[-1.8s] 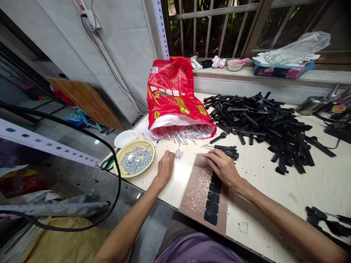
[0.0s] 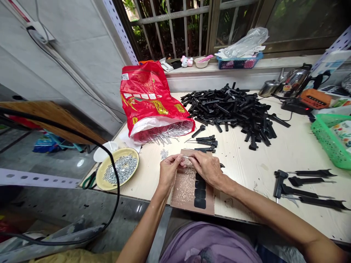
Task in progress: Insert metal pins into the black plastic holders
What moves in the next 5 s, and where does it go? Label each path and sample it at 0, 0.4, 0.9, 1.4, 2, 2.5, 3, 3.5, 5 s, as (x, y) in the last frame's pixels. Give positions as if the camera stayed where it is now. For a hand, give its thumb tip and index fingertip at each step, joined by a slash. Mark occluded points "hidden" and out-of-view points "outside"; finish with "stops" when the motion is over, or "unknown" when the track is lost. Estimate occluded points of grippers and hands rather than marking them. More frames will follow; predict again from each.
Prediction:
black plastic holder with metal pin: (211, 162) (211, 163) (224, 156) (224, 178) (224, 169) (227, 171) (251, 172) (266, 166) (266, 166)
black plastic holder with metal pin: (199, 131) (199, 131) (199, 131) (199, 131) (199, 131) (199, 131) (199, 131) (194, 132) (208, 162)
left hand: (183, 157)/(184, 157) (184, 157)/(185, 158) (188, 160)/(185, 154) (185, 159)/(181, 154) (186, 160)/(182, 154) (185, 160)/(182, 155) (185, 160)/(182, 155) (172, 159)/(173, 156) (178, 157)/(177, 157)
right hand: (192, 159)/(192, 159) (192, 159)/(192, 160) (207, 157)/(208, 159) (209, 174)/(209, 179) (207, 170)/(208, 173) (210, 170)/(212, 174) (225, 172)/(230, 172) (192, 136)/(192, 138) (188, 161)/(184, 159)

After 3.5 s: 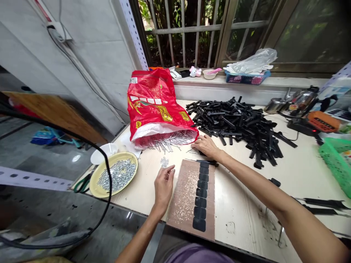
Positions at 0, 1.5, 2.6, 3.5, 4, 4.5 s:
black plastic holder with metal pin: (197, 142) (211, 178) (217, 183) (228, 197) (230, 182) (258, 190)
left hand: (174, 171)/(175, 166) (180, 170)/(179, 170) (190, 176)/(188, 175) (188, 173)/(184, 164) stops
right hand: (196, 147)/(195, 148) (191, 175)/(186, 171) (198, 180)/(195, 179) (211, 189)/(209, 194) (213, 180)/(210, 184) (229, 188)/(229, 190)

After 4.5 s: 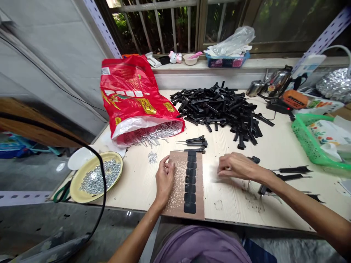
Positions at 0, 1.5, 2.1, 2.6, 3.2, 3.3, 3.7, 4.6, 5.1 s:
black plastic holder with metal pin: (239, 167) (258, 164) stops
black plastic holder with metal pin: (196, 140) (189, 158) (198, 165) (203, 167) (206, 171) (206, 171) (208, 171) (216, 157) (213, 173)
left hand: (173, 163)/(169, 156) (153, 160)/(154, 163) (167, 164)/(167, 164) (175, 165)/(175, 163) (179, 166)/(178, 164) (179, 165)/(179, 163) (183, 164)/(182, 162) (179, 161)/(175, 153) (177, 161)/(172, 153)
right hand: (212, 170)/(214, 171) (173, 159)/(167, 156) (179, 166)/(177, 165) (185, 167)/(183, 166) (186, 167)/(187, 169) (187, 167)/(188, 169) (189, 167)/(188, 167) (200, 161)/(199, 163) (199, 173)/(198, 176)

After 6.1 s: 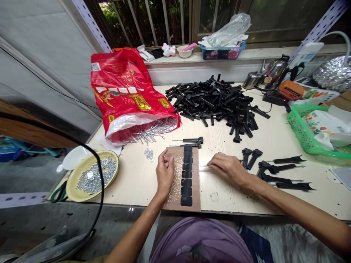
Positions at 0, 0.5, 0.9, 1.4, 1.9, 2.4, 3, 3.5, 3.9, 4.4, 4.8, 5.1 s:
black plastic holder with metal pin: (227, 167) (214, 169) (213, 175) (210, 161) (238, 155) stops
black plastic holder with metal pin: (193, 140) (193, 140) (193, 140) (193, 140) (192, 140) (192, 136) (188, 160) (193, 164) (196, 164) (196, 166) (194, 170) (206, 154)
left hand: (172, 158)/(167, 150) (172, 158)/(167, 150) (172, 158)/(167, 150) (172, 158)/(167, 150) (170, 158)/(166, 151) (144, 162)/(147, 161) (152, 161)/(155, 162) (161, 163)/(163, 163) (164, 163)/(167, 162) (168, 163)/(170, 166) (171, 164)/(173, 168) (171, 161)/(169, 154)
right hand: (209, 168)/(207, 168) (194, 172)/(195, 174) (193, 175)/(194, 177) (193, 166)/(192, 170) (198, 143)/(199, 144) (184, 135)/(183, 136) (170, 160)/(167, 159) (173, 164)/(172, 164) (176, 163)/(177, 164) (176, 165)/(178, 164) (179, 167)/(175, 166) (192, 155)/(190, 155)

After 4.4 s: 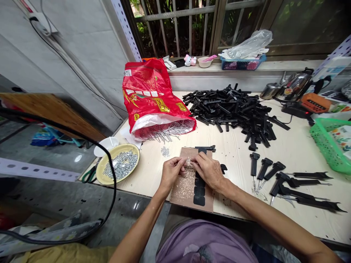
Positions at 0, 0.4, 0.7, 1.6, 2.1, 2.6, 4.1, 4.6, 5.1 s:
black plastic holder with metal pin: (214, 165) (213, 168) (224, 155) (225, 172) (226, 175) (228, 160) (252, 164) stops
black plastic holder with metal pin: (206, 148) (206, 148) (206, 148) (206, 148) (206, 148) (206, 148) (206, 135) (208, 143) (205, 165)
left hand: (186, 160)/(187, 163) (189, 161)/(190, 165) (189, 158)/(186, 152) (187, 157)/(183, 152) (187, 157)/(183, 152) (187, 158)/(183, 152) (163, 155)/(165, 154) (169, 155)/(171, 155) (175, 159)/(176, 157)
right hand: (193, 162)/(194, 162) (196, 165)/(192, 164) (208, 156)/(206, 155) (209, 172)/(205, 175) (208, 178)/(206, 180) (210, 169)/(207, 173) (196, 137)/(194, 138) (197, 143)/(192, 141) (186, 163)/(180, 159)

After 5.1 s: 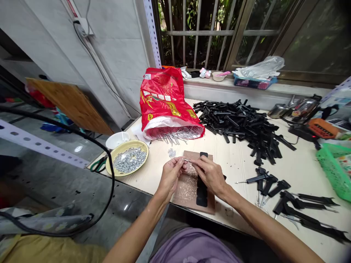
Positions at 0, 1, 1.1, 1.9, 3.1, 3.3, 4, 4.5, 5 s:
black plastic holder with metal pin: (213, 171) (211, 174) (211, 177) (238, 186) (237, 162) (235, 174) hidden hidden hidden
black plastic holder: hidden hidden hidden hidden hidden hidden (237, 138) (209, 145) (197, 142)
left hand: (186, 160)/(186, 159) (188, 162)/(187, 164) (190, 164)/(189, 165) (202, 174)/(199, 168) (192, 171)/(187, 162) (192, 171)/(187, 163) (194, 170)/(186, 162) (217, 142)/(217, 145) (207, 138)/(205, 139)
right hand: (195, 166)/(189, 161) (197, 169)/(195, 170) (198, 171)/(196, 171) (212, 172)/(211, 173) (214, 170)/(213, 174) (213, 173)/(213, 177) (236, 140)/(237, 142) (219, 144)/(217, 148) (236, 130)/(233, 132)

